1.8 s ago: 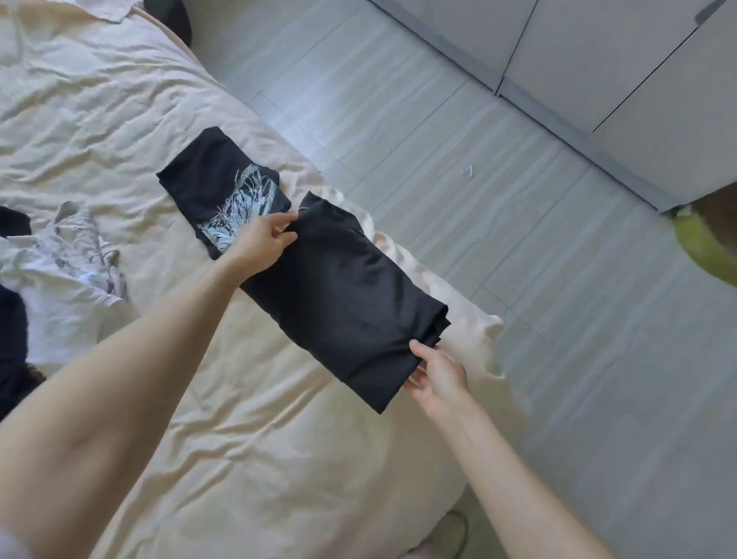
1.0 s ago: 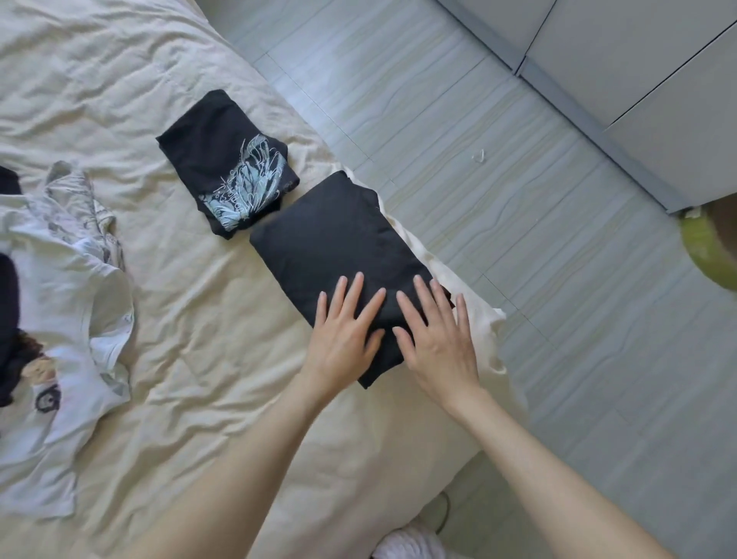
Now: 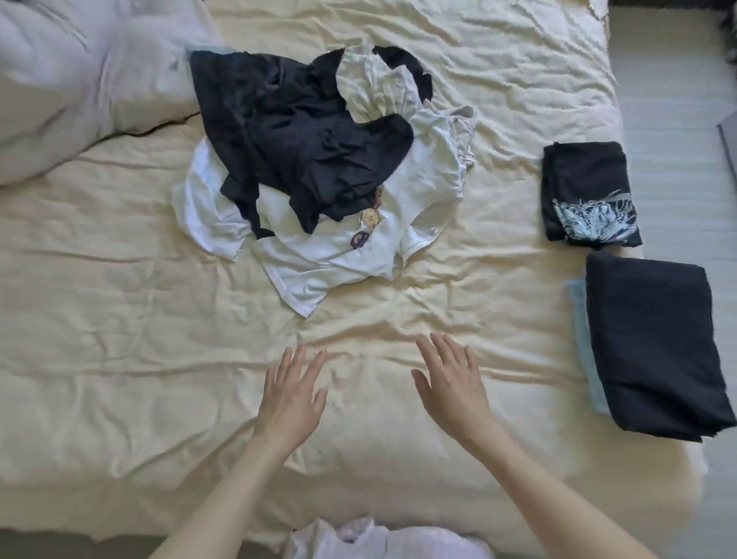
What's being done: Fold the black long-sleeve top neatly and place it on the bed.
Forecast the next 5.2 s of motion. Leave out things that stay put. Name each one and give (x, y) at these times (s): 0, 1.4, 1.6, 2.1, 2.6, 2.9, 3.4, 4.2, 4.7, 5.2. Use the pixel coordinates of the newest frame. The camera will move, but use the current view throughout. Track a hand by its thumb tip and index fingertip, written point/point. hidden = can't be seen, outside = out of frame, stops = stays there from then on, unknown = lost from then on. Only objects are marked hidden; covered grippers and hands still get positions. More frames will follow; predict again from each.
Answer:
black long-sleeve top: (340, 167) (340, 179) (321, 200) (324, 279) (299, 242) (270, 211) (141, 158) (245, 171) (258, 222) (110, 223)
left hand: (324, 383)/(321, 342) (301, 332)/(294, 292) (296, 342)/(283, 311) (171, 239)/(135, 97) unknown
right hand: (415, 368)/(418, 333) (339, 234)/(342, 244) (328, 271)/(324, 276) (177, 140)/(113, 159) unknown

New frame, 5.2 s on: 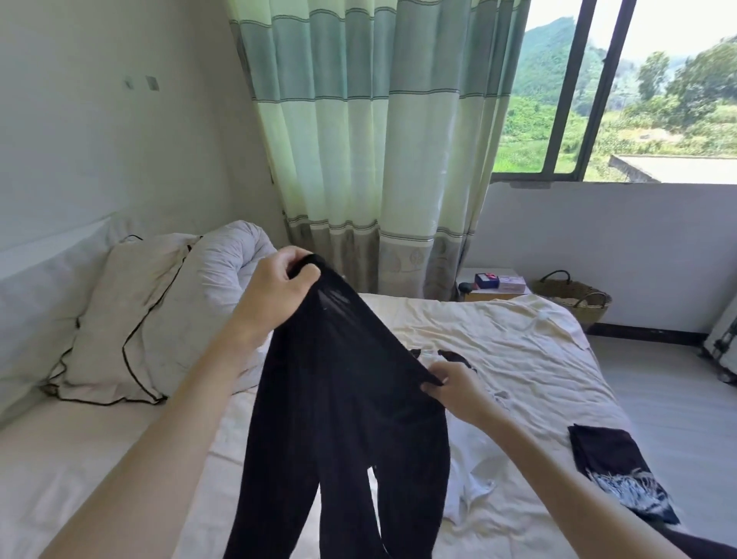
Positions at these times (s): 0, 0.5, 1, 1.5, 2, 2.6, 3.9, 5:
black long-sleeve top: (346, 421) (292, 498) outside outside outside outside outside outside
left hand: (312, 266)/(324, 265) (187, 343)/(194, 343) (71, 444)/(80, 449) outside outside outside (195, 441)/(183, 442) outside
right hand: (423, 386)/(421, 388) (399, 350)/(399, 350) (388, 425)/(411, 426) (515, 530)/(527, 556) outside outside (299, 446)/(315, 451) outside

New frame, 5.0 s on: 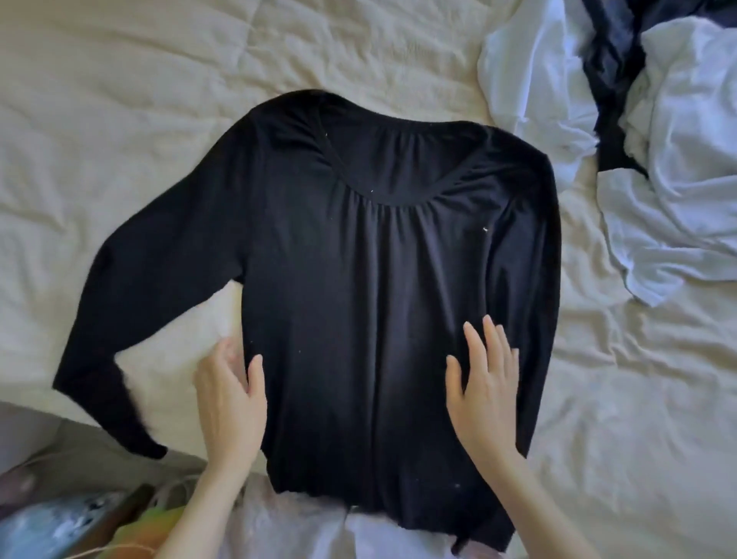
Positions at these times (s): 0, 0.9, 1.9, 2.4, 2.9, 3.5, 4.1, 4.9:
black long-sleeve top: (374, 317) (366, 329) (382, 348) (398, 332) (398, 332) (396, 345) (404, 386) (441, 371)
left hand: (256, 356)/(242, 344) (246, 475)/(243, 458) (476, 427)/(482, 385) (522, 407)/(497, 399) (519, 450)/(521, 432) (455, 519)/(474, 472) (477, 539)/(501, 490) (620, 452)/(581, 368)
right hand: (455, 360)/(469, 329) (480, 468)/(509, 419) outside (592, 285)/(578, 289) (594, 359)/(587, 359) (489, 503)/(496, 519) (587, 490)/(579, 480) (645, 382)/(654, 394)

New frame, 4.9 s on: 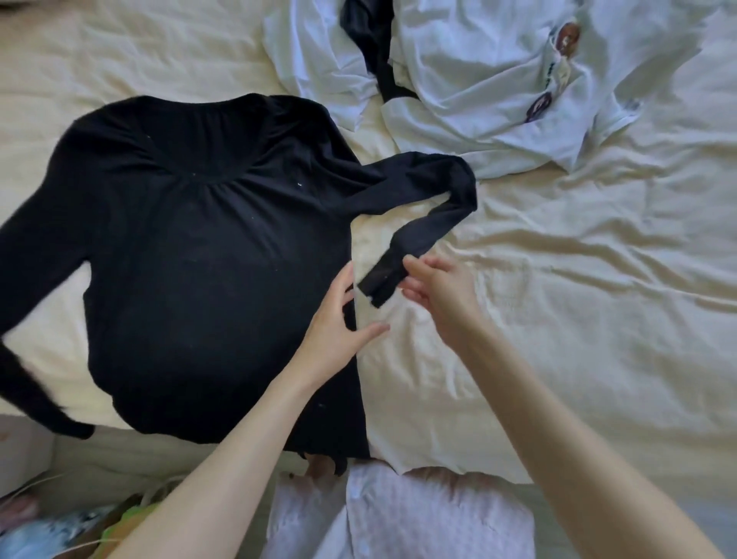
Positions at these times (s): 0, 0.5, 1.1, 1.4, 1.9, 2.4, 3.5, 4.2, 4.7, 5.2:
black long-sleeve top: (225, 282) (217, 291) (161, 300) (214, 289) (210, 285) (233, 264) (225, 270) (226, 273) (217, 283) (219, 279)
left hand: (388, 320)/(356, 261) (337, 330)/(342, 310) (94, 321)/(97, 324) (67, 382)/(78, 375) (230, 235)/(240, 218) (334, 139)/(325, 149) (209, 287)/(199, 283) (109, 369)/(114, 367) (63, 420)/(75, 416) outside
right hand: (404, 259)/(410, 267) (350, 293)/(366, 308) (213, 327)/(227, 337) (208, 342)/(210, 344) (331, 230)/(336, 238) (309, 216)/(314, 225) (272, 283)/(284, 288) (179, 372)/(180, 387) (146, 418)/(142, 431) (147, 342)/(165, 324)

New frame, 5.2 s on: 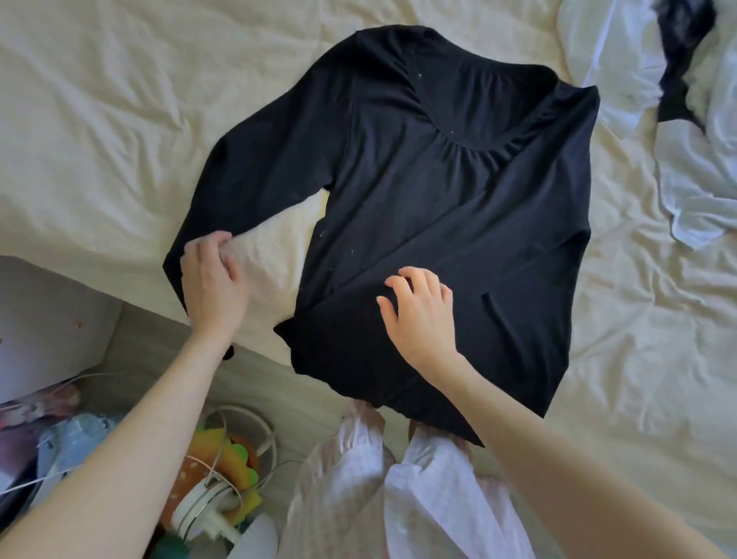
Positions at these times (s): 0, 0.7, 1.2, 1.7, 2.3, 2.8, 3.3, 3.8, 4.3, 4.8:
black long-sleeve top: (449, 248) (441, 233) (445, 245) (462, 252) (454, 251) (454, 246) (449, 249) (435, 237) (420, 216) (431, 217)
left hand: (227, 253)/(222, 232) (390, 287)/(398, 266) (314, 300)/(299, 289) (523, 359)/(530, 333) (449, 324)/(430, 309) (458, 307)/(423, 298) (371, 308)/(372, 294) (324, 207)/(332, 204) (315, 178)/(320, 180) (344, 183)/(337, 175)
right hand: (383, 293)/(390, 277) (433, 323)/(442, 287) (443, 328)/(452, 290) (559, 342)/(536, 342) (537, 340)/(528, 345) (576, 356)/(564, 355) (576, 312)/(568, 318) (359, 84)/(375, 103) (399, 91)/(387, 98) (389, 64)/(385, 68)

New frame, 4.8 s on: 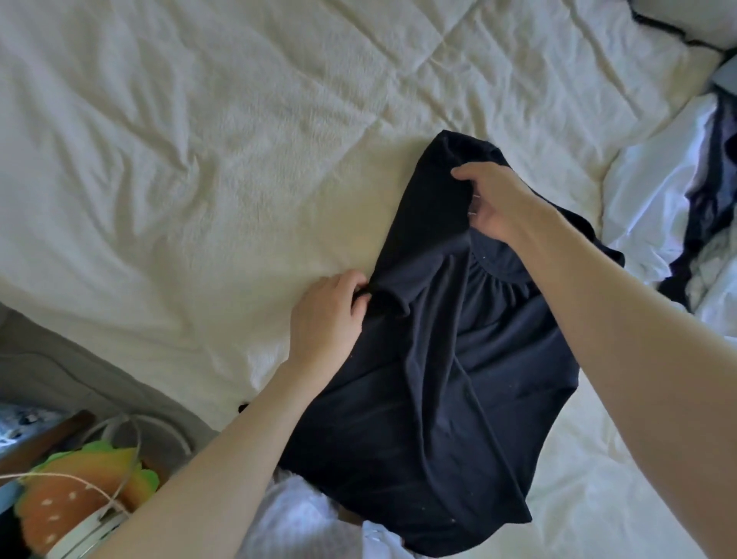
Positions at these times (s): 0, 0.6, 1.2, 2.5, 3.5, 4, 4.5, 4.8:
black long-sleeve top: (443, 346) (439, 350) (442, 363) (435, 383) (423, 405) (420, 455) (434, 507) (452, 518)
left hand: (365, 290)/(359, 275) (335, 326)/(338, 310) (443, 471)/(443, 488) (304, 507)/(303, 484) (228, 470)/(226, 458) (211, 554)/(214, 554) outside outside
right hand: (447, 176)/(441, 176) (490, 315)/(483, 314) (493, 475)/(504, 491) (484, 554)/(477, 536) outside outside outside outside

